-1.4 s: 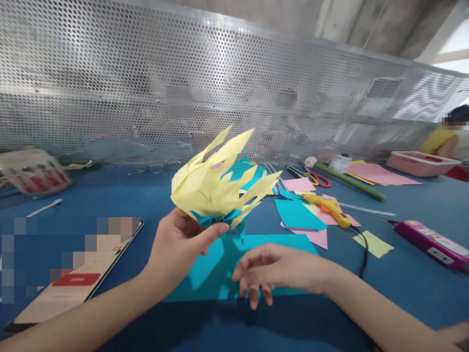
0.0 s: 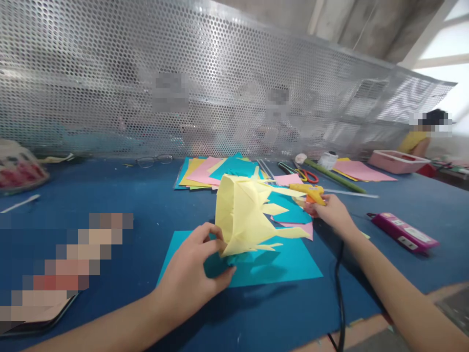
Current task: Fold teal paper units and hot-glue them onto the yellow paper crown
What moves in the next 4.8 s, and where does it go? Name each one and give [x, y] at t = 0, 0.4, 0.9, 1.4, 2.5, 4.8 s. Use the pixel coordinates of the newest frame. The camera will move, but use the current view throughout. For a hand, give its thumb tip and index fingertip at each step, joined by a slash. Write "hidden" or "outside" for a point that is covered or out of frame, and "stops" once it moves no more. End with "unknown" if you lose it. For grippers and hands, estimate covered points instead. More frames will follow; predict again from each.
yellow paper crown with teal flowers: [245, 215] [245, 216] [241, 214] [222, 205] [209, 201] [215, 206]
yellow hot glue gun: [309, 193] [308, 192] [307, 192] [306, 192] [288, 210] [294, 223]
left hand: [228, 263]/[234, 256] [226, 265]/[233, 259] [231, 261]/[235, 250] [228, 244]/[231, 232] [220, 237]/[218, 221] [224, 242]/[225, 244]

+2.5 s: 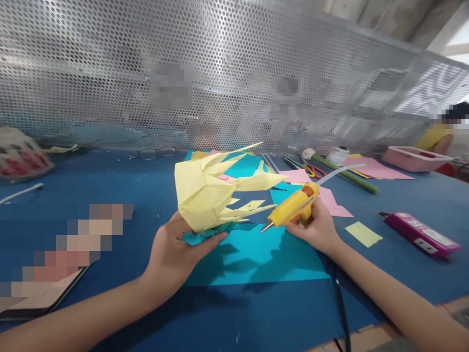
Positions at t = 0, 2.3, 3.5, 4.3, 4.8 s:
yellow paper crown with teal flowers: [209, 194] [215, 199] [211, 195] [214, 200] [216, 202]
yellow hot glue gun: [295, 205] [302, 220] [305, 224] [304, 194] [307, 195]
left hand: [220, 231]/[219, 214] [224, 238]/[225, 240] [221, 232]/[223, 229] [223, 241]/[228, 224] [223, 242]/[227, 221]
right hand: [283, 218]/[295, 206] [282, 216]/[290, 218] [285, 216]/[300, 217] [303, 201]/[306, 198] [309, 193]/[315, 186]

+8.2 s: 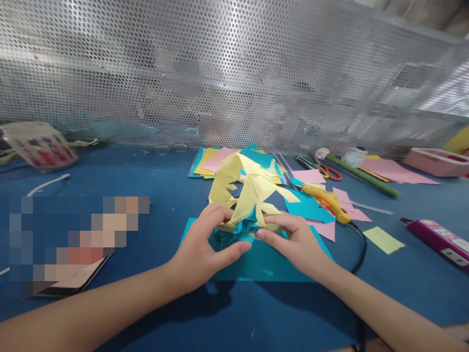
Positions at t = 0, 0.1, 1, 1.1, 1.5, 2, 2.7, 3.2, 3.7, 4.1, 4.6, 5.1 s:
left hand: [245, 238]/[238, 229] [246, 239]/[239, 235] [246, 238]/[237, 244] stops
right hand: [253, 232]/[252, 227] [252, 235]/[252, 231] [251, 238]/[250, 241] [251, 238]/[249, 240] [251, 237]/[251, 245] [250, 237]/[253, 247] [251, 237]/[252, 246] [251, 236]/[259, 250] [251, 236]/[260, 250] [252, 235]/[263, 252] [251, 240]/[253, 245] [249, 241]/[251, 246]

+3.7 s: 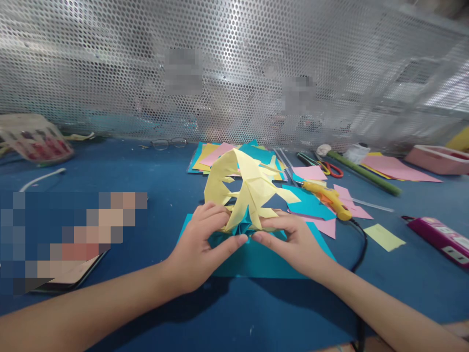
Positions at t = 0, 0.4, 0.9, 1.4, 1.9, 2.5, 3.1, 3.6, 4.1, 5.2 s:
yellow paper crown with teal flowers: [242, 192] [242, 192] [243, 193] [243, 193] [245, 194] [250, 193] [250, 193] [250, 192] [250, 193] [199, 145]
left hand: [243, 232]/[237, 240] [243, 234]/[236, 241] [244, 236]/[237, 243] [244, 235]/[238, 242] [246, 240]/[243, 242] [247, 241]/[246, 240] [248, 240]/[248, 238] [246, 240]/[246, 238] [245, 236]/[243, 239] [185, 152]/[190, 151]
right hand: [250, 233]/[259, 247] [251, 232]/[262, 249] [250, 236]/[252, 242] [248, 238]/[250, 243] [250, 240]/[249, 240] [253, 239]/[253, 238] [252, 238]/[253, 238] [253, 239]/[253, 237] [252, 236]/[253, 235] [261, 213]/[266, 213]

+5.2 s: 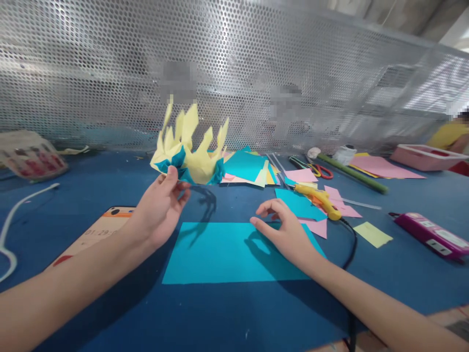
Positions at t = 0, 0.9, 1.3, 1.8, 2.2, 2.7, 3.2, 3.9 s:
yellow paper crown with teal flowers: [191, 156] [197, 182] [197, 182] [201, 183] [204, 186] [205, 186] [209, 184] [203, 187]
left hand: [178, 163]/[183, 162] [225, 216]/[229, 208] [168, 190]/[180, 159] [196, 193]/[198, 187] [177, 168]/[187, 131] [188, 201]/[189, 194] [194, 201]/[191, 194] [194, 293]/[213, 235]
right hand: [253, 218]/[258, 217] [243, 233]/[242, 220] [239, 242]/[238, 224] [237, 294]/[223, 241] [238, 303]/[222, 239] [236, 298]/[223, 230] [234, 297]/[225, 229] [231, 283]/[225, 225]

